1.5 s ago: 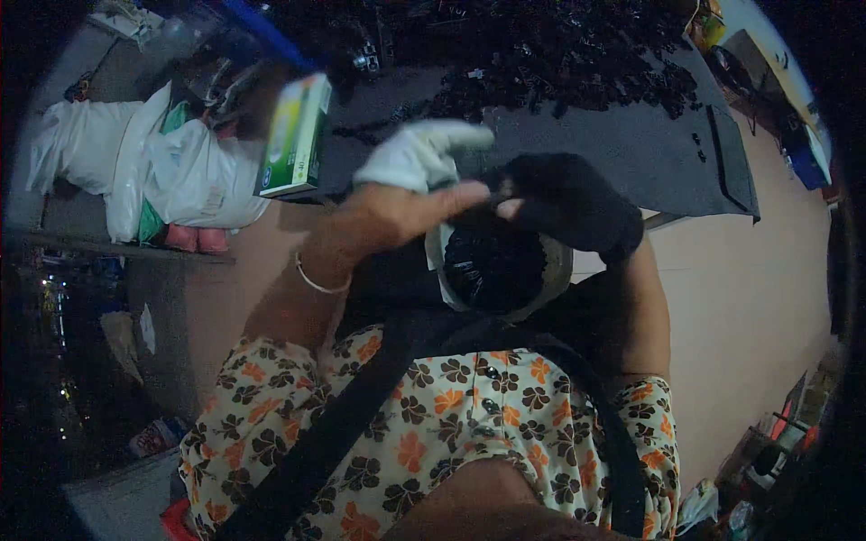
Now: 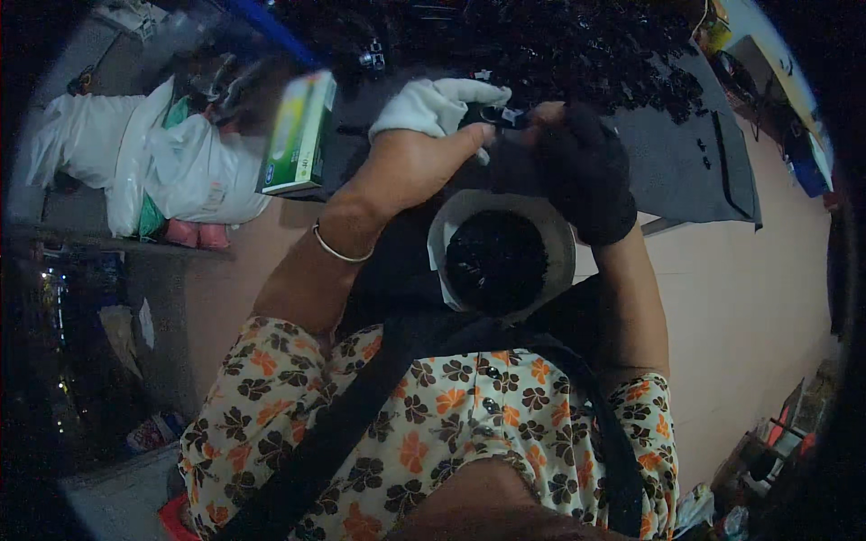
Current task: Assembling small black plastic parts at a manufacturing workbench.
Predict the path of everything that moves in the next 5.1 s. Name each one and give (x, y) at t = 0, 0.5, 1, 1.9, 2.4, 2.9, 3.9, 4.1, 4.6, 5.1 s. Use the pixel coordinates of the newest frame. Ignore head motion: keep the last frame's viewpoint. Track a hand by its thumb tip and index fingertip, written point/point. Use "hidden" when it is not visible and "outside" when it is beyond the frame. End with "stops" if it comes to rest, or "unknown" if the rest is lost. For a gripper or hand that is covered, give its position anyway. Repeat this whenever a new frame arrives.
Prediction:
black plastic housing: (492, 116) (484, 128) (483, 129) (505, 105) (475, 108) hidden hidden hidden hidden hidden
black plastic housing: hidden hidden hidden hidden hidden hidden (488, 111) (485, 115) (501, 142) hidden
left hand: (487, 131)/(498, 99) (493, 138)/(493, 113) (480, 137)/(485, 116) (476, 100)/(486, 79) (458, 125)/(461, 92) (464, 54)/(479, 42) (495, 125)/(501, 100) (491, 125)/(491, 104) (487, 148)/(489, 129) (466, 42)/(454, 37)
right hand: (536, 145)/(529, 132) (523, 164)/(516, 156) (512, 160)/(507, 143) (507, 140)/(505, 107) (518, 151)/(511, 121) (503, 152)/(494, 129) (528, 142)/(517, 124) (528, 149)/(515, 133) (506, 156)/(513, 133) (528, 120)/(535, 94)

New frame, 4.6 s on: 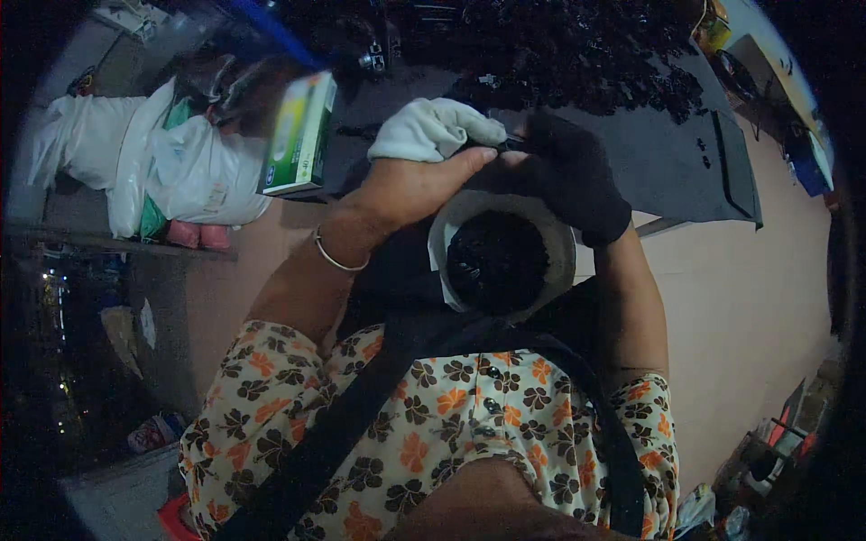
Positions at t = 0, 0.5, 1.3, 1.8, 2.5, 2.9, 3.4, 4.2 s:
black plastic housing: hidden hidden (500, 93) (498, 92) (503, 121) (494, 139) hidden hidden
left hand: (489, 151)/(491, 132) (468, 44)/(457, 39) (487, 99)/(498, 78) (483, 103)/(494, 75) (507, 151)/(512, 120) (489, 155)/(494, 127) (438, 56)/(455, 43) (429, 81)/(438, 57)
right hand: (508, 159)/(515, 136) (530, 123)/(537, 97) (543, 115)/(533, 100) (541, 113)/(540, 100) (509, 127)/(509, 127) (505, 154)/(509, 136) (513, 121)/(511, 101) (521, 118)/(509, 76)

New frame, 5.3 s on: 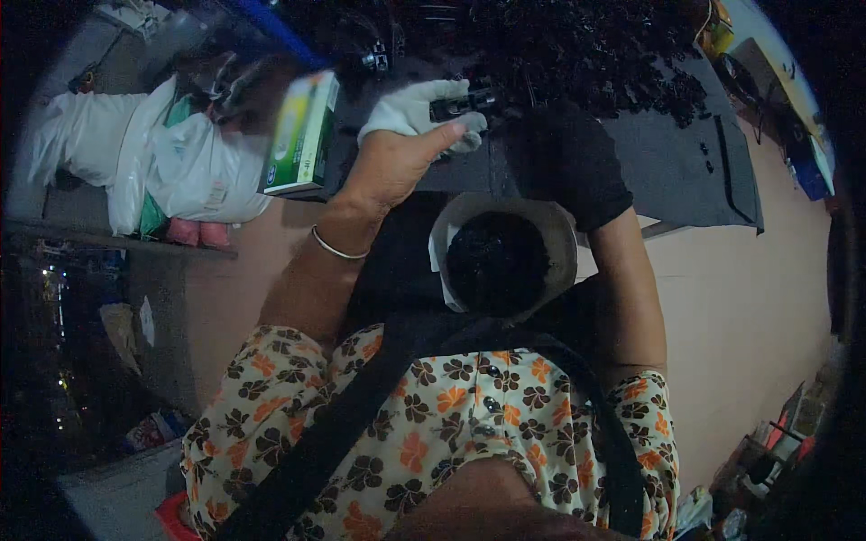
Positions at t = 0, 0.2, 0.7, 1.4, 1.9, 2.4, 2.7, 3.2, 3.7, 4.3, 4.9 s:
black plastic housing: (463, 104) (467, 103) (483, 126) (505, 170) hidden hidden hidden hidden hidden hidden hidden
black plastic housing: hidden hidden hidden hidden hidden (489, 68) (502, 101) (500, 110) (502, 165) hidden hidden
left hand: (459, 121)/(465, 91) (463, 124)/(467, 92) (474, 139)/(490, 109) (489, 173)/(500, 154) (539, 124)/(546, 98) (483, 77)/(492, 59) (504, 112)/(514, 84) (507, 120)/(503, 99) (500, 159)/(499, 132) (544, 37)/(541, 30) (482, 73)/(481, 61)
right hand: (524, 144)/(523, 117) (526, 146)/(525, 116) (523, 156)/(514, 134) (510, 177)/(519, 151) (550, 129)/(563, 107) (553, 113)/(554, 87) (542, 126)/(536, 103) (536, 138)/(531, 112) (529, 176)/(535, 160) (581, 116)/(587, 95) (575, 97)/(570, 73)

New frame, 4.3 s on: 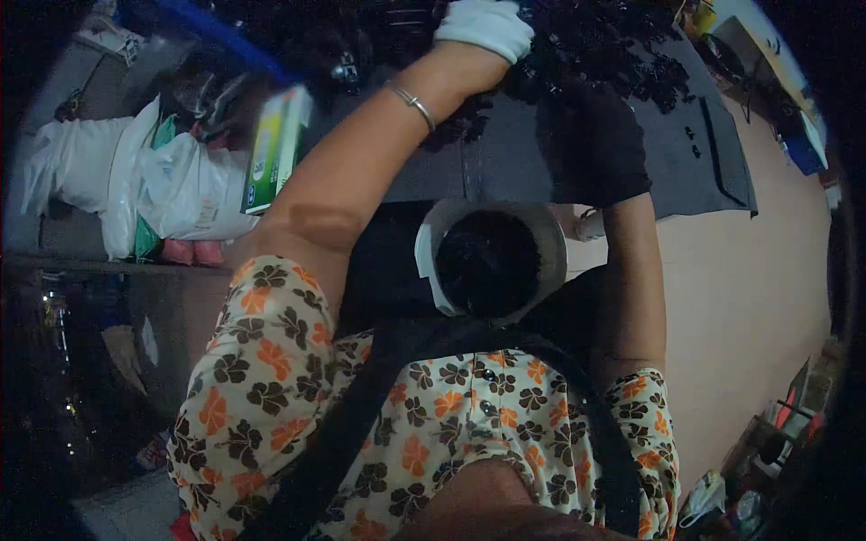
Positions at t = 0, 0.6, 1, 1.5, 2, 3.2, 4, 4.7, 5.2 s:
black plastic housing: hidden (451, 56) (480, 98) (467, 114) (461, 113) (484, 161) hidden hidden hidden
left hand: (510, 30)/(507, 23) (446, 75)/(445, 63) (474, 112)/(483, 83) (462, 124)/(480, 99) (442, 135)/(469, 98) (475, 150)/(481, 129) (462, 42)/(472, 24) (476, 28)/(480, 23) (475, 53)/(478, 35)
right hand: (555, 108)/(559, 86) (544, 89)/(537, 65) (515, 114)/(514, 94) (510, 142)/(499, 122) (519, 131)/(508, 125) (499, 183)/(502, 147) (575, 124)/(576, 86) (562, 123)/(565, 95) (565, 112)/(566, 87)

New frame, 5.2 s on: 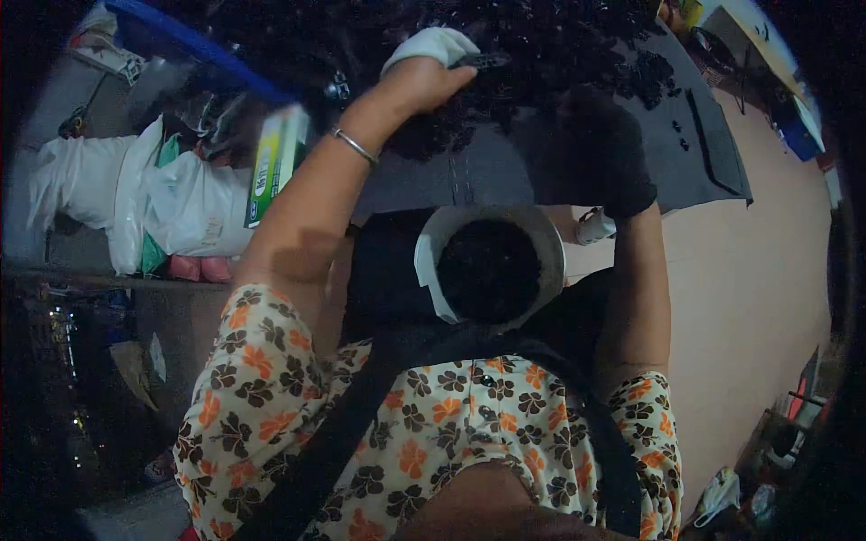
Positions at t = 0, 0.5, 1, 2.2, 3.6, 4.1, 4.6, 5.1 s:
black plastic housing: (480, 61) (474, 68) (481, 105) hidden hidden hidden hidden hidden
black plastic housing: hidden hidden hidden hidden (488, 101) (472, 119) (473, 122) (486, 152)
left hand: (472, 67)/(474, 49) (470, 64)/(471, 50) (479, 124)/(484, 95) (462, 53)/(450, 39) (491, 116)/(499, 91) (473, 124)/(477, 108) (477, 129)/(483, 111) (488, 146)/(492, 121)
right hand: (560, 122)/(561, 97) (535, 116)/(533, 97) (529, 127)/(522, 116) (554, 127)/(562, 101) (531, 127)/(525, 115) (514, 141)/(504, 128) (513, 148)/(500, 136) (514, 162)/(510, 134)

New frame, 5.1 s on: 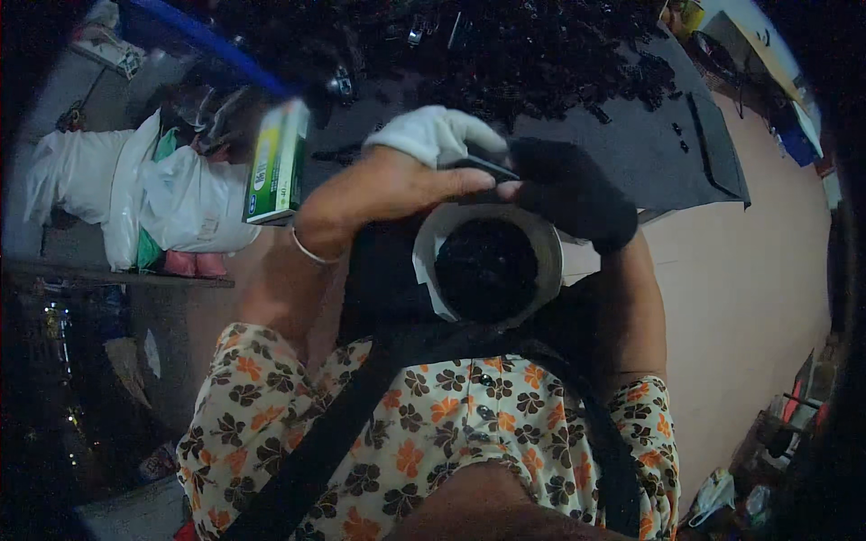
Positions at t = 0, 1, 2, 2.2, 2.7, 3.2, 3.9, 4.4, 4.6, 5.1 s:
black plastic housing: hidden (493, 93) (495, 129) (489, 133) hidden hidden hidden hidden hidden hidden
black plastic housing: hidden hidden hidden hidden hidden hidden (477, 118) (477, 124) (471, 127) (469, 135)
left hand: (488, 163)/(493, 136) (471, 101)/(479, 78) (495, 148)/(499, 122) (483, 147)/(489, 128) (457, 49)/(450, 28) (438, 49)/(443, 30) (474, 132)/(487, 104) (486, 132)/(485, 112) (472, 133)/(474, 115) (474, 144)/(480, 122)
right hand: (514, 177)/(511, 147) (529, 122)/(529, 107) (505, 130)/(509, 133) (508, 131)/(518, 112) (539, 134)/(547, 117) (559, 116)/(563, 93) (519, 131)/(516, 113) (504, 127)/(502, 118) (505, 137)/(500, 120) (506, 150)/(497, 129)

